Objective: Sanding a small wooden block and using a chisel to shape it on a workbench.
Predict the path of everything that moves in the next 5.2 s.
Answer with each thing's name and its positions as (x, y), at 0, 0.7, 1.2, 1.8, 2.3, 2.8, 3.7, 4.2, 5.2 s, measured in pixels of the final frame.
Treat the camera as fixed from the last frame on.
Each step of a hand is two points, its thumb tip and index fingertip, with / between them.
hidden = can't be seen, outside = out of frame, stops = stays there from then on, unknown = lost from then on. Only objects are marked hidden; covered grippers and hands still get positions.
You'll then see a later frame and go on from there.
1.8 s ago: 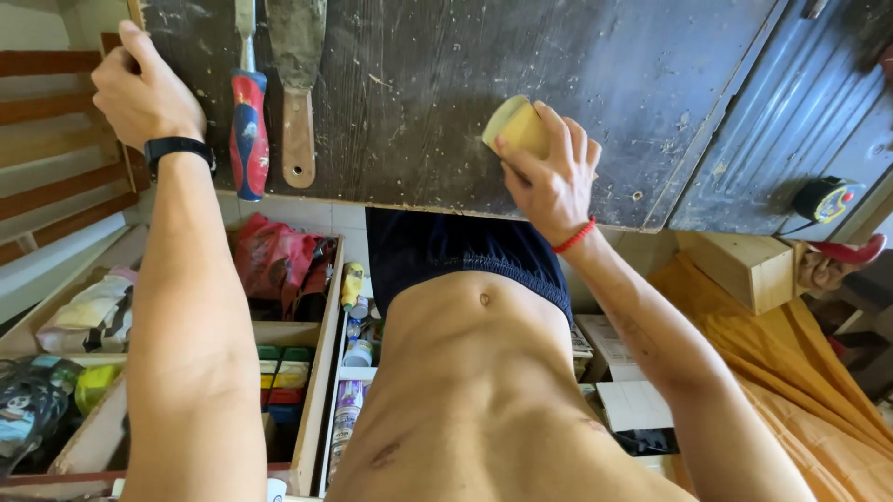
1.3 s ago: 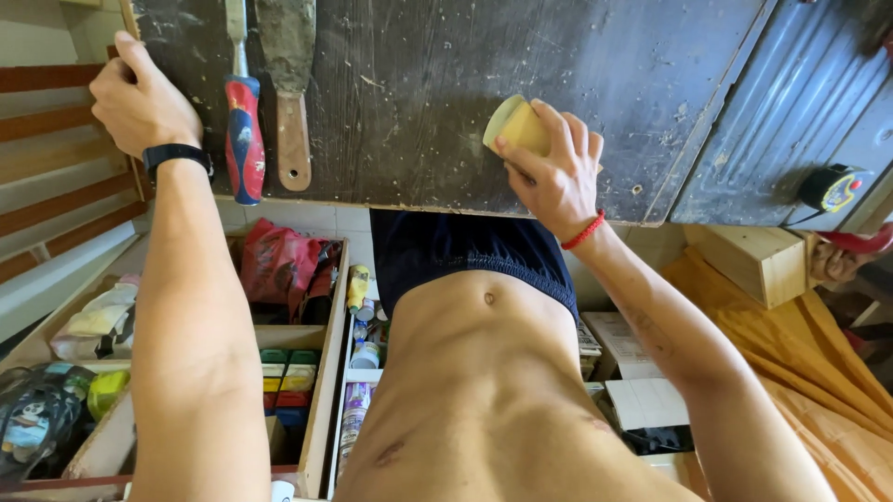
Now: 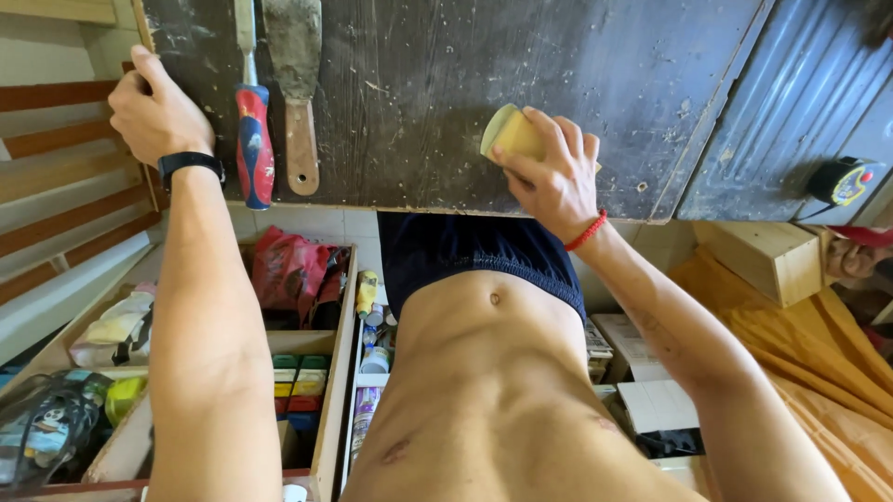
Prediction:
wooden block with sandpaper disc: (530, 142) (511, 145) (506, 139) (522, 127) (530, 119) (519, 127) (501, 143) (517, 144) (521, 146)
left hand: (134, 52)/(170, 102) (138, 51)/(177, 96) (141, 54)/(179, 94) (133, 50)/(169, 99) (135, 49)/(176, 92) stops
right hand: (507, 167)/(498, 157) (491, 169)/(479, 160) (490, 165)/(477, 154) (501, 150)/(493, 144) (507, 146)/(504, 137) (497, 151)/(489, 143) (483, 169)/(473, 160) (498, 174)/(492, 162) (501, 173)/(495, 159)

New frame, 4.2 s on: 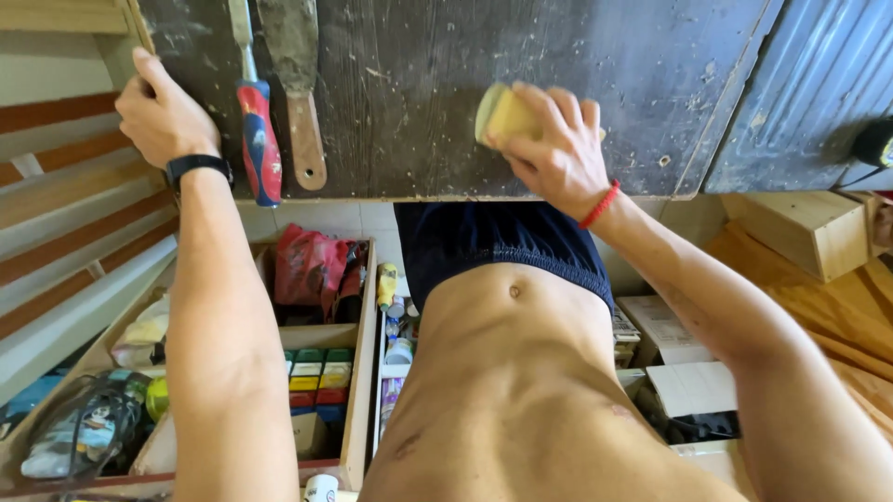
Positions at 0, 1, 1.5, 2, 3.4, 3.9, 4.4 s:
wooden block with sandpaper disc: (526, 120) (530, 122) (543, 134) (672, 83) (750, 123) (746, 120) (532, 42)
left hand: (134, 54)/(179, 88) (135, 57)/(180, 88) (133, 56)/(180, 84) (132, 54)/(181, 83) (130, 57)/(161, 81) (125, 58)/(165, 81) (128, 54)/(177, 99)
right hand: (507, 153)/(501, 141) (511, 152)/(504, 137) (526, 160)/(519, 153) (636, 113)/(653, 88) (717, 130)/(775, 103) (716, 127)/(772, 99) (512, 85)/(511, 51)

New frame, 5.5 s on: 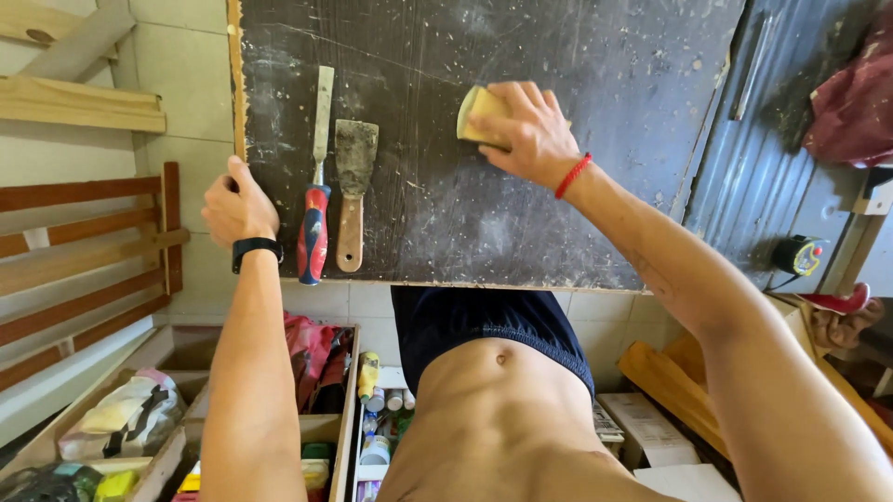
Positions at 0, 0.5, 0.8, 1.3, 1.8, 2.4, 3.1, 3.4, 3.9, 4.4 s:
wooden block with sandpaper disc: (500, 119) (498, 117) (501, 124) (484, 130) (514, 163) (541, 93) (534, 92) (543, 94) (533, 95) (526, 95)
right hand: (486, 151)/(475, 125) (482, 148)/(475, 122) (488, 154)/(479, 125) (473, 162)/(463, 133) (504, 190)/(504, 168) (515, 124)/(510, 96) (513, 121)/(505, 98) (525, 121)/(514, 101) (514, 119)/(504, 103) (508, 122)/(498, 105)

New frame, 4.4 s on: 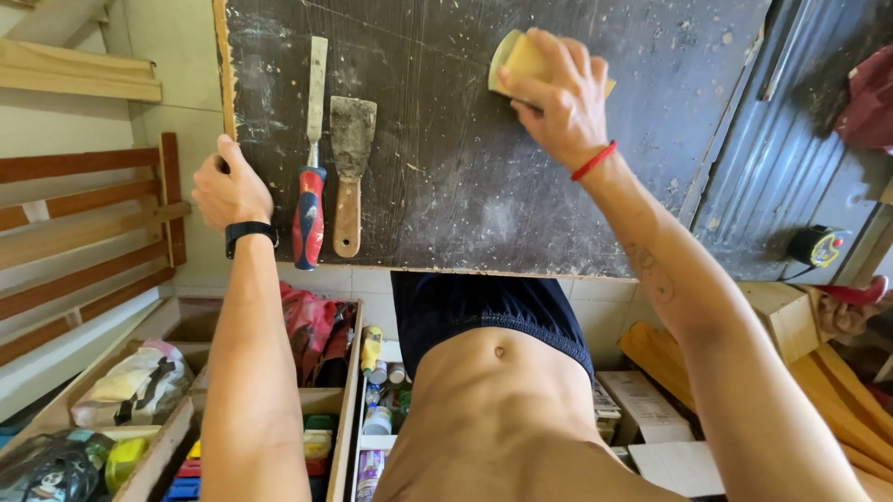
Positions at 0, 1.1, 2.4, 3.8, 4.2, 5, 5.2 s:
wooden block with sandpaper disc: (537, 70) (551, 64) (562, 70) (542, 58) (548, 78) (554, 77) (546, 57)
right hand: (517, 100)/(506, 81) (532, 86)/(519, 68) (540, 99)/(528, 82) (526, 88)/(512, 71) (527, 108)/(517, 89) (534, 105)/(526, 87) (533, 87)/(522, 70)

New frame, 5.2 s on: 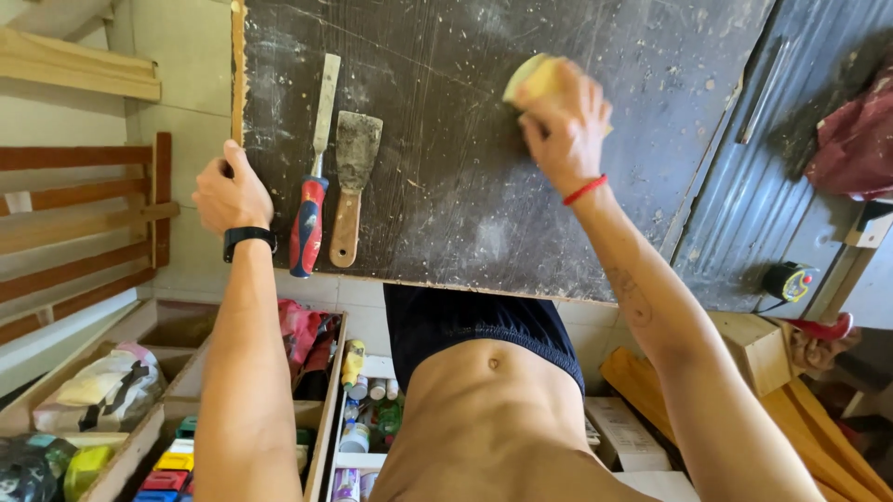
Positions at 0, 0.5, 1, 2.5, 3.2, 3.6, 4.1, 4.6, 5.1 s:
wooden block with sandpaper disc: (546, 91) (546, 117) (467, 225) (553, 226) (441, 174) (432, 144) (438, 158) stops
chisel with red and blue handle: (317, 174) (317, 174) (317, 174) (317, 174) (317, 174) (317, 174) (327, 170) (270, 103) (183, 58)
left hand: (227, 144)/(249, 175) (230, 145)/(246, 185) (231, 144)/(249, 180) (234, 141)/(238, 159) (158, 284)/(175, 270) (43, 364)/(64, 358) (34, 170)/(49, 166) (23, 2)/(42, 10) outside
right hand: (531, 117)/(523, 100) (527, 142)/(527, 127) (460, 261)/(457, 239) (553, 258)/(584, 211) (385, 202)/(413, 171) (325, 141)/(358, 127) (267, 217)/(318, 227) (190, 134)/(233, 117) (114, 95)/(173, 87)

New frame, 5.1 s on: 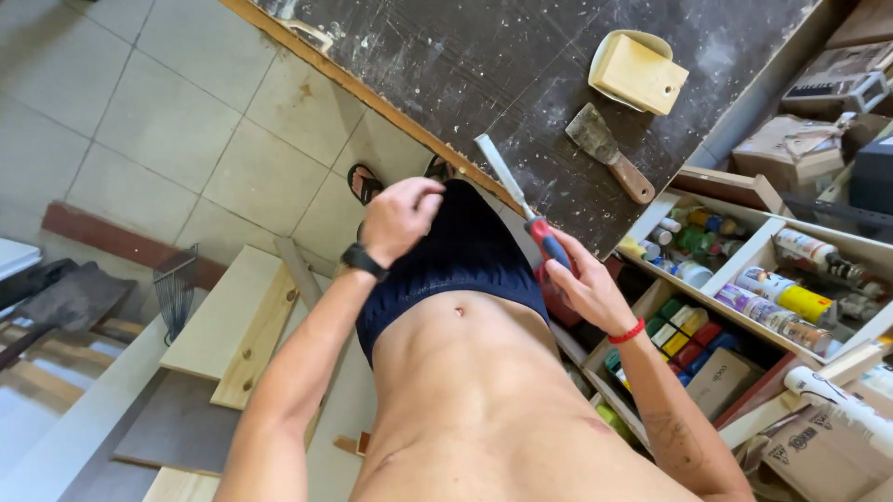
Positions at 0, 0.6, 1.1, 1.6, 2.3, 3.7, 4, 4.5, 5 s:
chisel with red and blue handle: (530, 216) (529, 185) (543, 182) (541, 176) (544, 174) (532, 180) (543, 160) (545, 134) (545, 132)
left hand: (436, 195)/(441, 189) (598, 215)/(574, 210) (613, 198)/(579, 204) (612, 191)/(580, 195) (614, 187)/(582, 194) (601, 205)/(568, 206) (615, 197)/(581, 195) (614, 177)/(578, 176) (615, 173)/(578, 174)
right hand: (551, 261)/(545, 231) (570, 241)/(571, 235) (592, 226)/(603, 229) (593, 221)/(603, 223) (596, 213)/(607, 217) (580, 232)/(578, 229) (589, 225)/(582, 215) (588, 197)/(588, 207) (588, 198)/(589, 207)

